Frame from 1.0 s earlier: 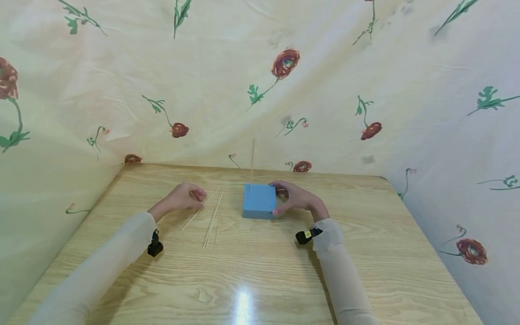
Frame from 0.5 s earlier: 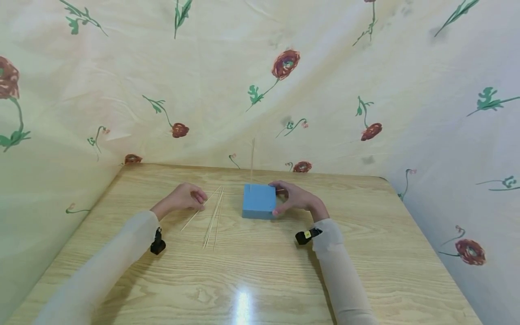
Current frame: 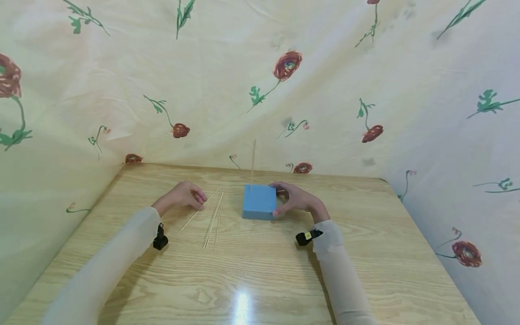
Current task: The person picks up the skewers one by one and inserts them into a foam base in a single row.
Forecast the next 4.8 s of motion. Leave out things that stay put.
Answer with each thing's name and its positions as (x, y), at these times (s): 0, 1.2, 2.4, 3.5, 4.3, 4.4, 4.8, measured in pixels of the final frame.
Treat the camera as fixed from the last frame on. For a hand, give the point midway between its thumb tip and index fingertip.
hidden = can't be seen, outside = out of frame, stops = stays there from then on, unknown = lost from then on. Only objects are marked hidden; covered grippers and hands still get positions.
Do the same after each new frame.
thin wooden skewer: (197, 211) (191, 212) (196, 208) (206, 188) (216, 181) (219, 180) (230, 176)
left hand: (212, 205) (207, 207) (208, 206) (215, 187) (227, 178) (229, 177) (240, 174)

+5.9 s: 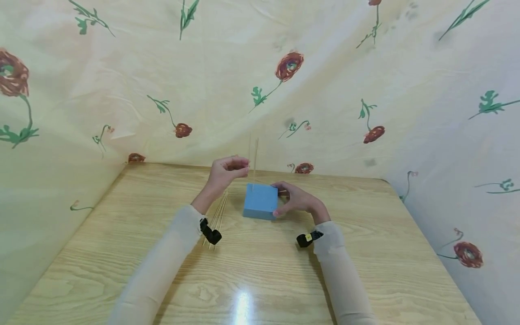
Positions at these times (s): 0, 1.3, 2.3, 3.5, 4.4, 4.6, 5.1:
left hand: (257, 166) (262, 170) (262, 172) (262, 171) (261, 172) (260, 172) (250, 174)

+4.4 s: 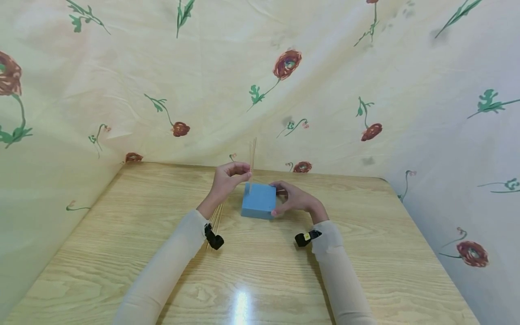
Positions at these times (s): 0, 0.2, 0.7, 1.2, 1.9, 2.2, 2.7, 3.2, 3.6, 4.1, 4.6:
thin wooden skewer: hidden hidden (213, 218) (213, 218) (213, 218) (213, 218) (212, 217) (208, 212) (203, 210) (202, 209) (198, 209)
left hand: (259, 171) (258, 170) (248, 173) (236, 185) (222, 207) (223, 209) (223, 209) (218, 208) (214, 208) (212, 209) (209, 208)

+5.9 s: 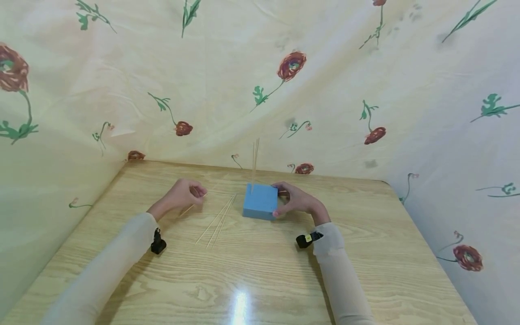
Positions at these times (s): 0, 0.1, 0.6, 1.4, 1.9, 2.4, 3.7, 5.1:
thin wooden skewer: (203, 197) (205, 194) (212, 187) (229, 176) (240, 173) (249, 170) (254, 171) (254, 171)
left hand: (212, 198) (213, 196) (220, 188) (238, 177) (249, 174) (258, 174) (263, 175) (263, 176)

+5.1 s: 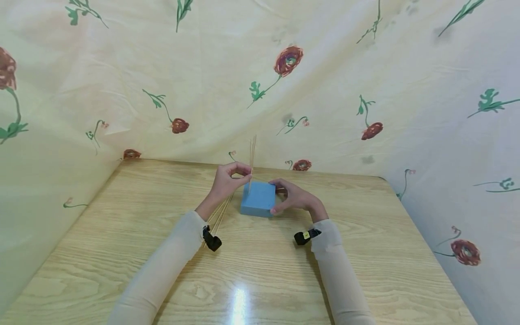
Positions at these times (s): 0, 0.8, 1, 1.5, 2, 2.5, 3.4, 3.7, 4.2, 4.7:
thin wooden skewer: (214, 217) (214, 217) (214, 217) (214, 217) (214, 217) (214, 217) (214, 217) (214, 217) (211, 219) (203, 219)
left hand: (260, 173) (260, 174) (260, 173) (259, 173) (259, 173) (258, 175) (237, 196) (225, 209) (219, 218) (211, 218)

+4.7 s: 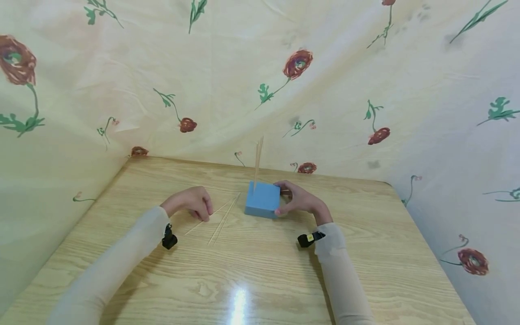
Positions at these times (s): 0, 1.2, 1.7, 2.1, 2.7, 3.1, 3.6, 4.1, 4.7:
thin wooden skewer: (209, 218) (206, 215) (207, 215) (207, 213) (207, 205) (211, 199) (222, 193) (237, 191) (253, 180)
left hand: (216, 217) (206, 218) (205, 218) (205, 217) (211, 208) (216, 203) (229, 199) (246, 195) (260, 187)

